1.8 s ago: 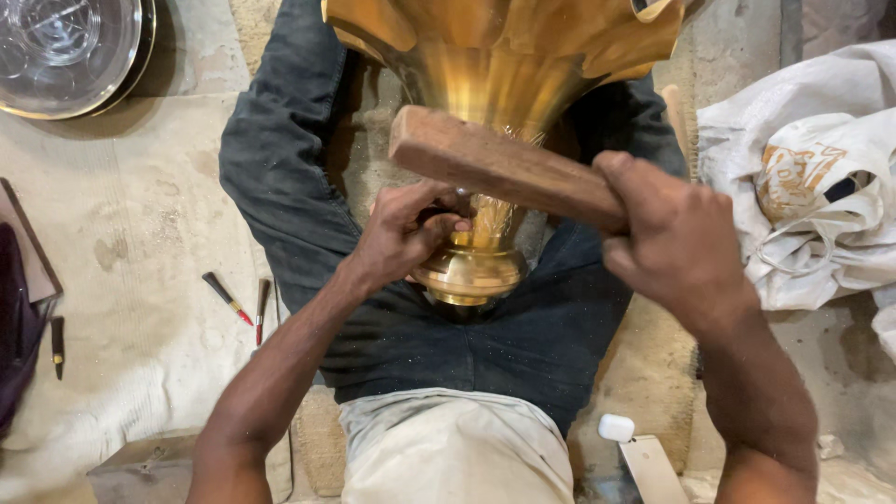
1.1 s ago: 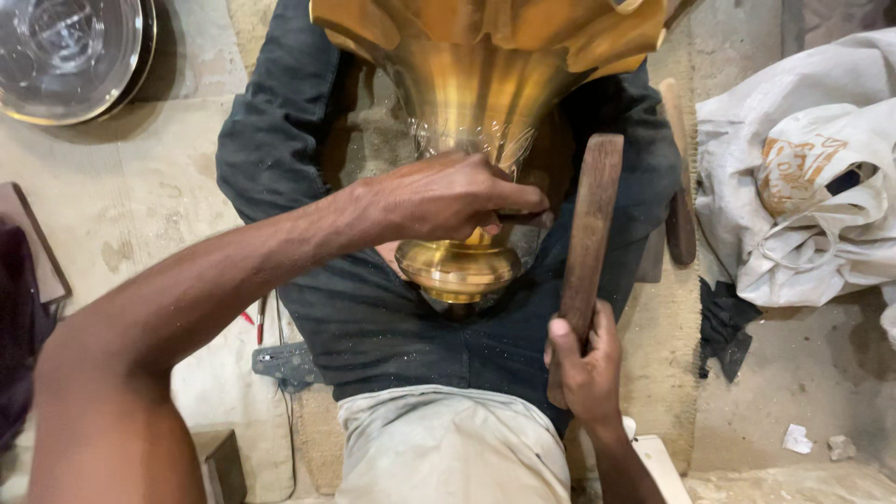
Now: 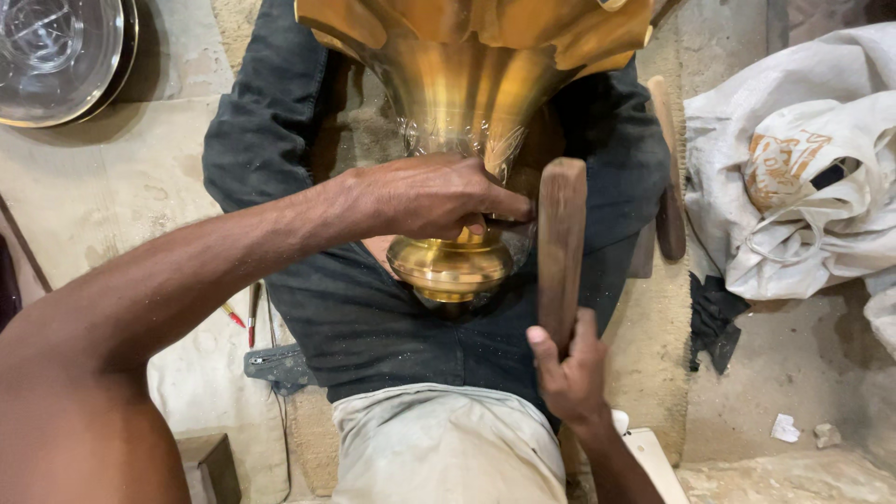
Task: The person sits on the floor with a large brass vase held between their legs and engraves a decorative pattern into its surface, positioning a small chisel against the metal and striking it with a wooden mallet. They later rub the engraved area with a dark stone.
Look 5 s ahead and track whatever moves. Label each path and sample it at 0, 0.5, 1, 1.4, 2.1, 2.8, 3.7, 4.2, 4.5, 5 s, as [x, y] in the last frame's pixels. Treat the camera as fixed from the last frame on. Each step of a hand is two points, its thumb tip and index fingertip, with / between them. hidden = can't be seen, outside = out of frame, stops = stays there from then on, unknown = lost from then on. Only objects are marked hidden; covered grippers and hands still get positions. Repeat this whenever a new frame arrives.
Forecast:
wooden mallet stick: [559, 280] [568, 285] [603, 297] [576, 290] [595, 174] [580, 153] [504, 179] [579, 193] [558, 211] [573, 197]
small dark metal chisel: [501, 221] [504, 226] [505, 224] [501, 229] [481, 186] [481, 186] [429, 236] [427, 252] stops
left hand: [492, 230]/[517, 224] [484, 232]/[529, 222] [485, 229]/[524, 220] [479, 232]/[524, 225] [462, 199]/[491, 165] [458, 199]/[490, 165] [456, 226]/[452, 205] [453, 235]/[452, 221] [457, 238]/[455, 222] [448, 242]/[451, 230]
right hand: [530, 332]/[545, 326] [539, 334]/[551, 330] [563, 345]/[579, 324] [541, 335]/[556, 324] [592, 230]/[618, 190] [619, 213]/[614, 164] [574, 174]/[557, 137] [586, 183]/[580, 151] [575, 199]/[561, 158] [582, 188]/[579, 153]

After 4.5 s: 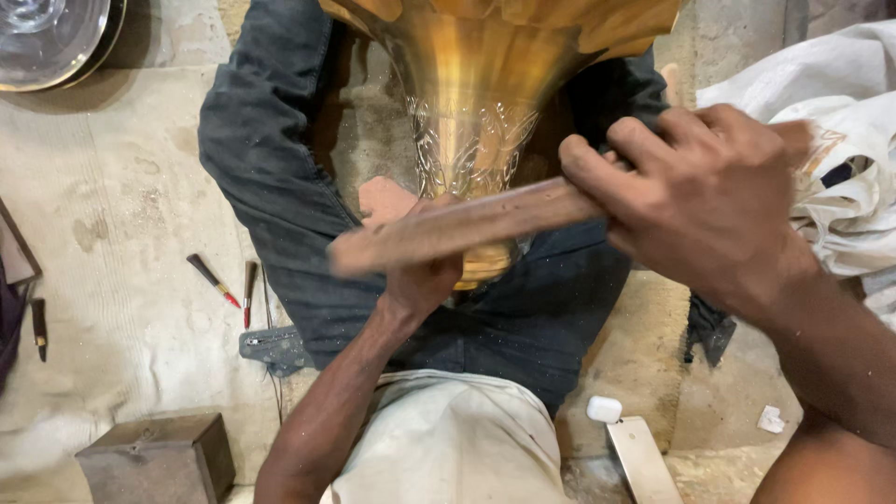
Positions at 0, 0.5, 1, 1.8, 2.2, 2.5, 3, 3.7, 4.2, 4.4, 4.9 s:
wooden mallet stick: [574, 200] [590, 187] [590, 193] [575, 201] [528, 231] [563, 193] [536, 182] [563, 168] [572, 165] [574, 169] [751, 12]
small dark metal chisel: [433, 239] [434, 241] [436, 240] [434, 241] [452, 213] [433, 231] [436, 223] [439, 210] [441, 204] [443, 205] [349, 156]
left hand: [464, 225]/[463, 208] [455, 228]/[458, 216] [461, 228]/[466, 214] [457, 232]/[464, 218] [463, 231]/[466, 215] [455, 218]/[465, 204] [454, 222]/[459, 206] [460, 210]/[462, 198] [454, 209]/[460, 192] [454, 209]/[460, 197] [377, 167]/[339, 126]
right hand: [591, 188]/[580, 145] [600, 177]/[599, 141] [610, 175]/[601, 146] [606, 175]/[590, 152] [594, 197]/[585, 157] [643, 170]/[612, 135] [597, 174]/[586, 139] [641, 164]/[617, 118] [613, 171]/[597, 131] [617, 180]/[595, 129] [659, 67]/outside

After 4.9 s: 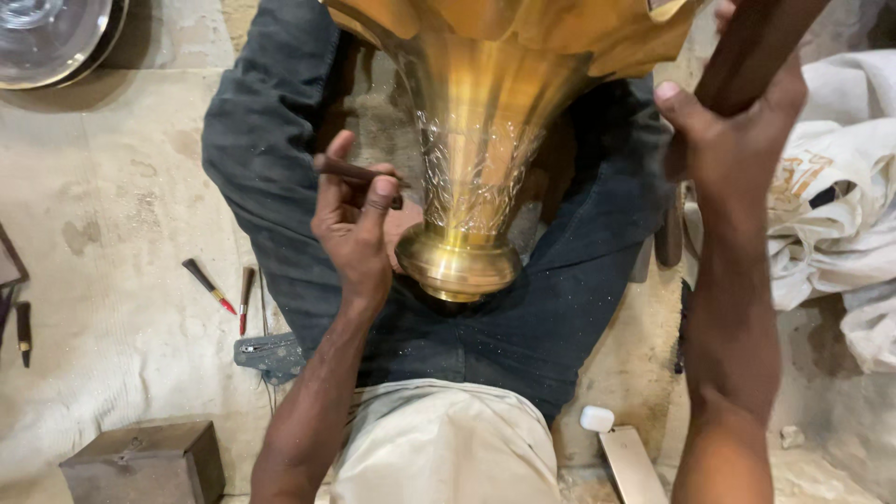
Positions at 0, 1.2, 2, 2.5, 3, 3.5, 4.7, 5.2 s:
wooden mallet stick: [749, 56] [625, 106] [596, 102] [582, 118] [590, 140] [601, 116] [609, 118] [619, 116]
small dark metal chisel: [360, 172] [481, 152] [481, 154] [485, 154] [482, 158] [488, 151] stops
left hand: [388, 184]/[350, 142] [471, 164]/[492, 136] [457, 163]/[490, 139] [473, 168]/[487, 156] [470, 164]/[485, 152] [474, 165]/[493, 147] [482, 165]/[501, 144] [476, 156]/[503, 136]
right hand: [662, 100]/[717, 27] [602, 201]/[660, 118] [650, 158]/[637, 92] [646, 165]/[642, 98] [651, 167]/[630, 112] [651, 168]/[643, 115] [656, 160]/[663, 116] [641, 158]/[654, 104]

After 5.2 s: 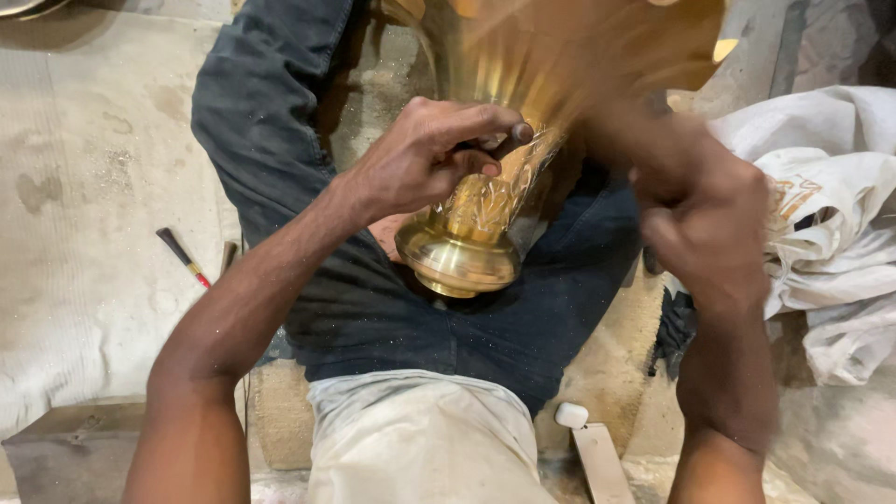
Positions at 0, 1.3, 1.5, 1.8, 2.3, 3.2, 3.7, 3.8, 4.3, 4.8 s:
wooden mallet stick: [637, 126] [623, 111] [615, 117] [652, 95] [707, 94] [606, 131] [644, 87] [623, 96] [618, 132] [618, 126]
left hand: [486, 149]/[518, 132] [513, 163]/[523, 117] [514, 164]/[528, 118] [504, 156]/[523, 115] [504, 159]/[521, 117] [502, 160]/[520, 116] [489, 161]/[510, 120] [486, 155]/[511, 125] [489, 158]/[513, 120] [492, 162]/[512, 136]
right hand: [653, 170]/[674, 118] [629, 152]/[665, 144] [661, 132]/[672, 110] [689, 139]/[687, 106] [654, 145]/[669, 120] [671, 150]/[667, 136] [670, 137]/[682, 85] [654, 142]/[671, 94] [664, 157]/[663, 135] [658, 160]/[660, 121]

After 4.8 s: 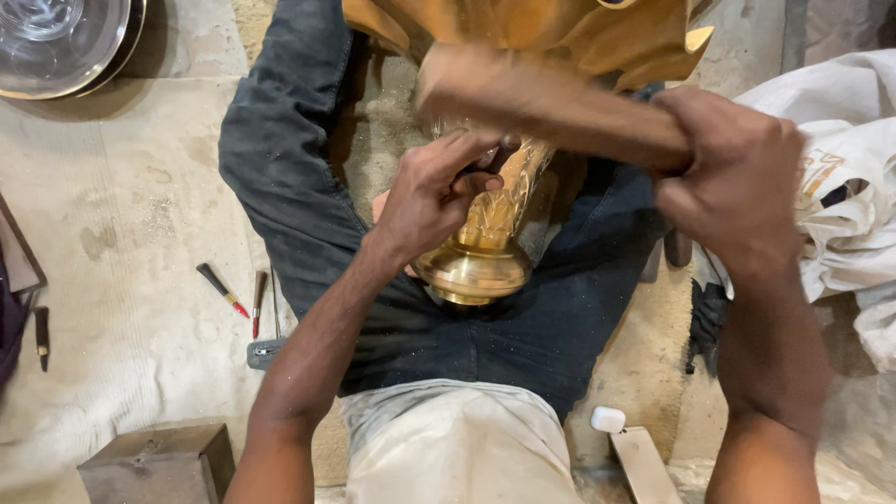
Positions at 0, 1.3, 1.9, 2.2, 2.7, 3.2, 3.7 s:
wooden mallet stick: [609, 123] [611, 120] [681, 100] [681, 106] [763, 92] [691, 103] [610, 146]
small dark metal chisel: [500, 155] [522, 146] [519, 148] [519, 149] [522, 144] [524, 145] [519, 150]
left hand: [491, 172]/[506, 145] [509, 163]/[540, 122] [511, 166]/[530, 135] [510, 166]/[534, 134] [510, 163]/[532, 128] [515, 163]/[538, 127] [505, 161]/[536, 122]
right hand: [653, 151]/[649, 113] [610, 167]/[647, 120] [658, 157]/[669, 114] [648, 158]/[676, 110] [659, 157]/[686, 114] [649, 170]/[682, 102] [650, 180]/[673, 144]

